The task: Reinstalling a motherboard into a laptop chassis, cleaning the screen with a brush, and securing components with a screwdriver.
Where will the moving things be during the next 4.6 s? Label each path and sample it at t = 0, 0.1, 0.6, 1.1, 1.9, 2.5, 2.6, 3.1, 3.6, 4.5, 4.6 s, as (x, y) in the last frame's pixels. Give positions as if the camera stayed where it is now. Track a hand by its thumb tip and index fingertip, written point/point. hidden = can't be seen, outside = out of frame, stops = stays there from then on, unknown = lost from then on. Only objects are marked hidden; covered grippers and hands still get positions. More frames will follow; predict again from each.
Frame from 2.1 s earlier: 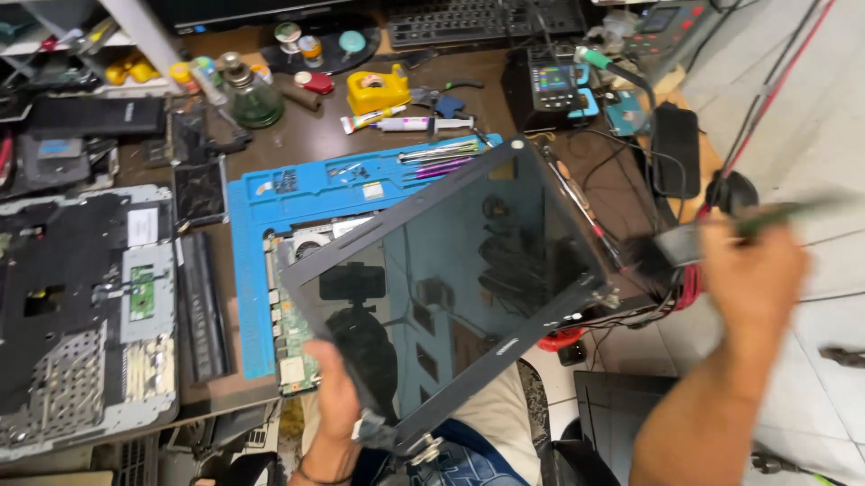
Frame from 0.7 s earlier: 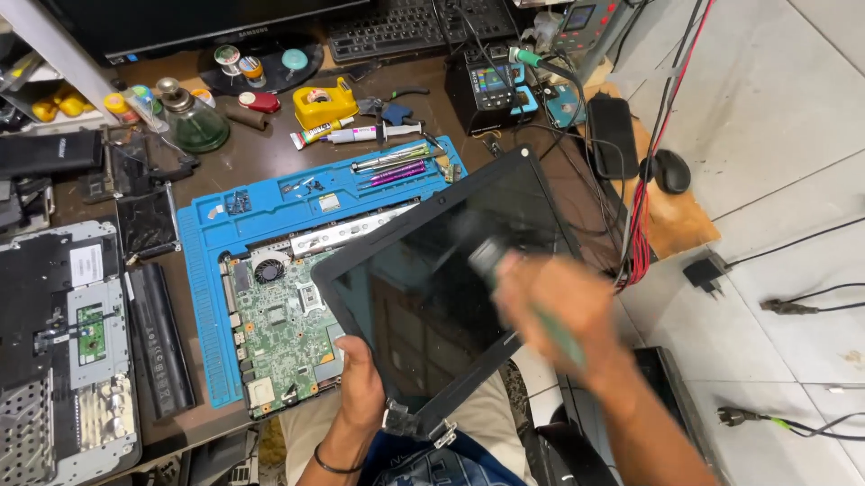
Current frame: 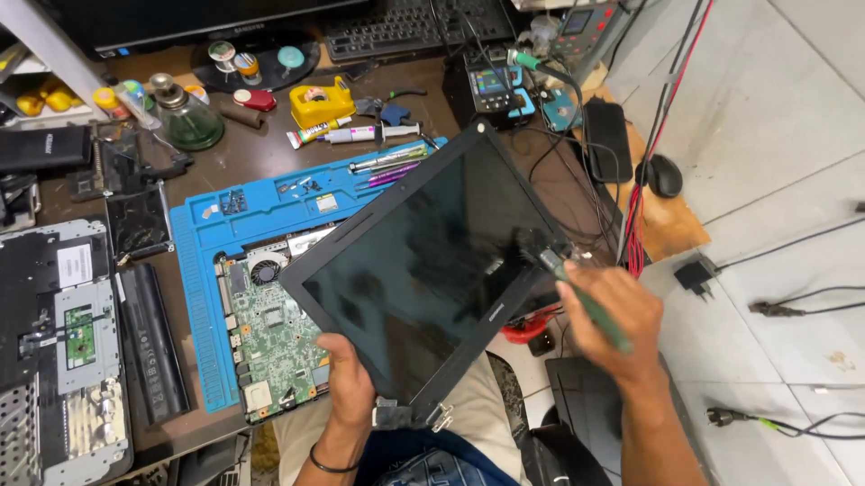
black laptop screen assembly: (424, 270) (422, 261) (437, 271) (414, 269) (453, 282) (452, 285) (454, 283) (455, 281) (490, 194) (497, 187) (497, 190)
green-handled paintbrush: (570, 286) (528, 340) (630, 205) (601, 247) (627, 256) (638, 258) (622, 253) (723, 267) (626, 329) (543, 351) (585, 348)
left hand: (327, 334)/(364, 305) (325, 330)/(375, 308) (330, 350)/(361, 309) (313, 340)/(352, 304) (358, 365)/(398, 328) (359, 364)/(391, 324) (357, 361)/(396, 323) (367, 363)/(405, 359) (407, 301)/(449, 279) (421, 279)/(425, 303) (423, 278)/(428, 303)
right hand: (548, 293)/(546, 286) (522, 336)/(518, 322) (611, 199)/(620, 182) (596, 257)/(586, 240) (621, 261)/(629, 263) (623, 257)/(637, 262) (609, 269)/(635, 278) (702, 257)/(705, 259) (604, 336)/(601, 343) (536, 360)/(535, 357) (556, 347)/(567, 360)

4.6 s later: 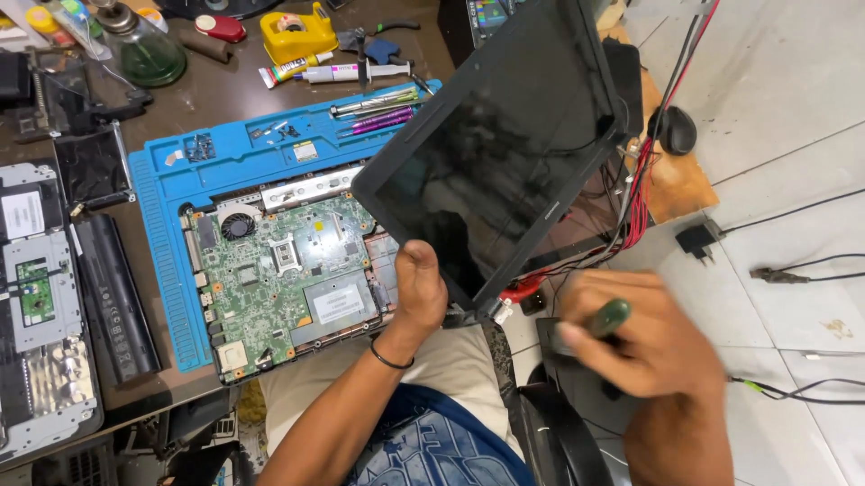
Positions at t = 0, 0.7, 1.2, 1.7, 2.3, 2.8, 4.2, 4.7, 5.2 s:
black laptop screen assembly: (497, 146) (520, 146) (507, 148) (527, 156) (528, 155) (523, 169) (472, 247) (467, 234) (475, 233)
green-handled paintbrush: (588, 328) (573, 331) (557, 369) (631, 421) (571, 418) (675, 312) (846, 246) (841, 336) (696, 282)
left hand: (412, 244)/(417, 270) (441, 249)/(442, 277) (447, 255)/(466, 262) (464, 268)/(473, 282) (461, 268)/(471, 286) (425, 278)/(432, 303) (357, 318)/(420, 320) (350, 306)/(412, 287) (371, 316)/(419, 332)
right hand: (556, 326)/(566, 340) (568, 329)/(587, 336) (532, 354)/(548, 363) (597, 392)/(610, 404) (553, 393)/(578, 409) (658, 285)/(658, 308) (823, 216)/(822, 231) (840, 292)/(815, 309) (662, 288)/(692, 275)

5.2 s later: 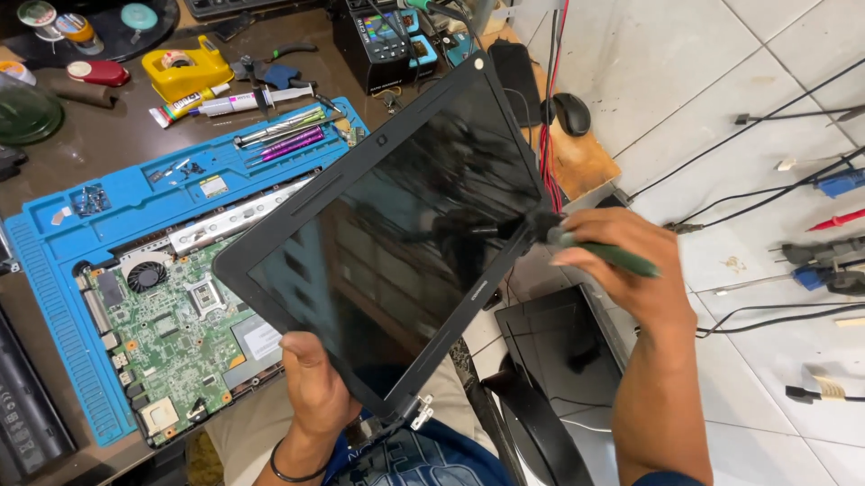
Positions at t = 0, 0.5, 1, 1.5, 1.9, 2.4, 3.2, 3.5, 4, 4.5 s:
black laptop screen assembly: (389, 238) (365, 252) (376, 258) (370, 257) (385, 203) (419, 180) (429, 166) (439, 171) (429, 196) (393, 202)
green-handled paintbrush: (588, 246) (553, 250) (595, 239) (608, 246) (603, 286) (561, 308) (468, 400) (439, 427) (601, 304) (558, 353)
left hand: (293, 339)/(352, 346) (262, 355)/(330, 318) (268, 355)/(338, 343) (264, 361)/(331, 365) (287, 325)/(326, 346) (315, 289)/(383, 287) (391, 278)/(412, 279) (396, 297)/(412, 299) (345, 311)/(356, 322) (296, 324)/(322, 334)
right hand: (562, 257)/(585, 240) (516, 276)/(531, 259) (589, 229)/(597, 239) (600, 205)/(629, 240) (617, 271)/(614, 270) (540, 299)/(549, 294) (477, 404)/(493, 401) (461, 426)/(480, 420) (578, 270)/(580, 285) (541, 331)/(549, 353)

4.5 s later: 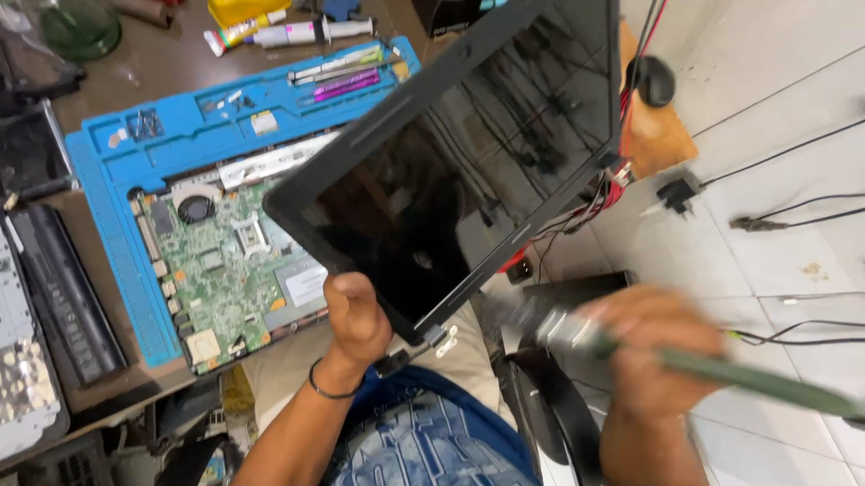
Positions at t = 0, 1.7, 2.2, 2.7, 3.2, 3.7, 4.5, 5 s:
black laptop screen assembly: (457, 162) hidden hidden (168, 297) (208, 59) (233, 45) (224, 36) (224, 43)
green-handled paintbrush: (649, 354) (583, 203) (477, 106) (504, 143) stops
right hand: (613, 323)/(617, 348) (570, 189)/(575, 170) (482, 122)/(486, 95) (386, 192)/(364, 163) (408, 65)/(408, 34) (400, 69)/(403, 33) (398, 65)/(400, 29) (397, 69)/(397, 35)

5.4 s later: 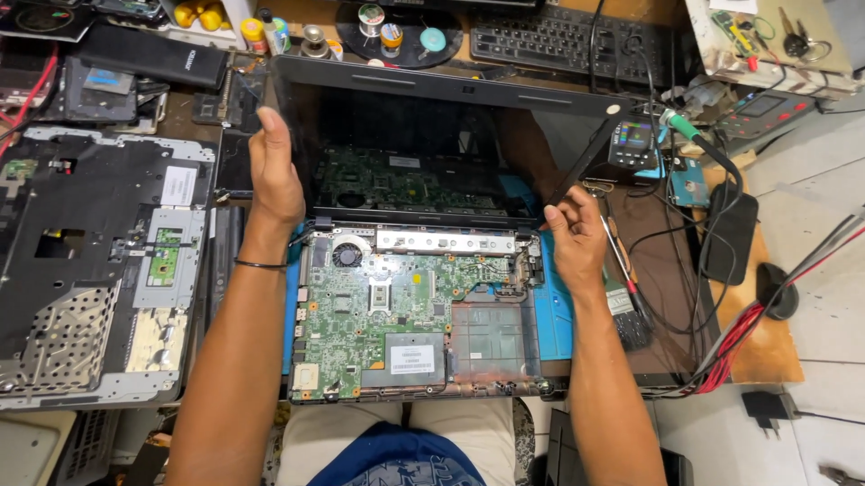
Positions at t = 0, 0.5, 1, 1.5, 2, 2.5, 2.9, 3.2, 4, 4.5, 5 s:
black laptop screen assembly: (435, 149) (445, 149) (442, 147) (440, 139) (449, 150) (446, 145) (436, 148) (443, 147) (411, 145) (424, 153) (425, 152)
long screwdriver with red and black handle: (624, 270) (624, 270) (624, 270) (624, 270) (624, 270) (624, 270) (624, 270) (624, 270) (631, 232) (633, 235) (654, 262)
left hand: (266, 123)/(308, 141) (264, 94)/(275, 129) (270, 85)/(283, 121) (280, 88)/(288, 123) (292, 254)/(282, 250) (319, 240)/(300, 245) (270, 130)/(278, 115) (285, 118)/(307, 138) (281, 120)/(286, 157) stops
right hand: (550, 209)/(564, 183) (551, 214)/(567, 193) (561, 190)/(553, 176) (559, 194)/(551, 165) (577, 194)/(563, 170) (575, 188)/(558, 162) (574, 205)/(565, 186) (578, 190)/(562, 164) (627, 249)/(627, 257) (632, 252)/(638, 249) (662, 259)/(652, 263)

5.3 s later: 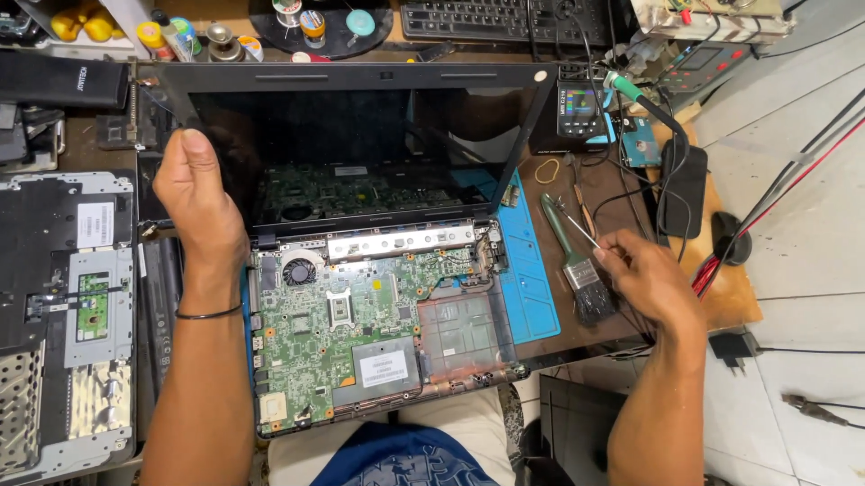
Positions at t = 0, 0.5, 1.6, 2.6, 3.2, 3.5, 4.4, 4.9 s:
black laptop screen assembly: (362, 151) (358, 144) (374, 139) (377, 132) (369, 141) stops
long screwdriver with red and black handle: (601, 251) (576, 258) (356, 207) (364, 211) (383, 295) (429, 224) (419, 204) (385, 195)
left hand: (190, 135)/(204, 179) (209, 147)/(152, 100) (265, 183)/(259, 174) (246, 176)/(253, 174) (259, 196)/(263, 193) (254, 195)/(259, 191) (251, 193)/(256, 181) (189, 157)/(176, 105)
right hand: (601, 251)/(603, 259) (577, 259)/(564, 256) (353, 203)/(343, 200) (365, 206)/(356, 206) (365, 268)/(339, 280) (383, 223)/(356, 200) (379, 194)/(379, 186) (326, 217)/(325, 213)

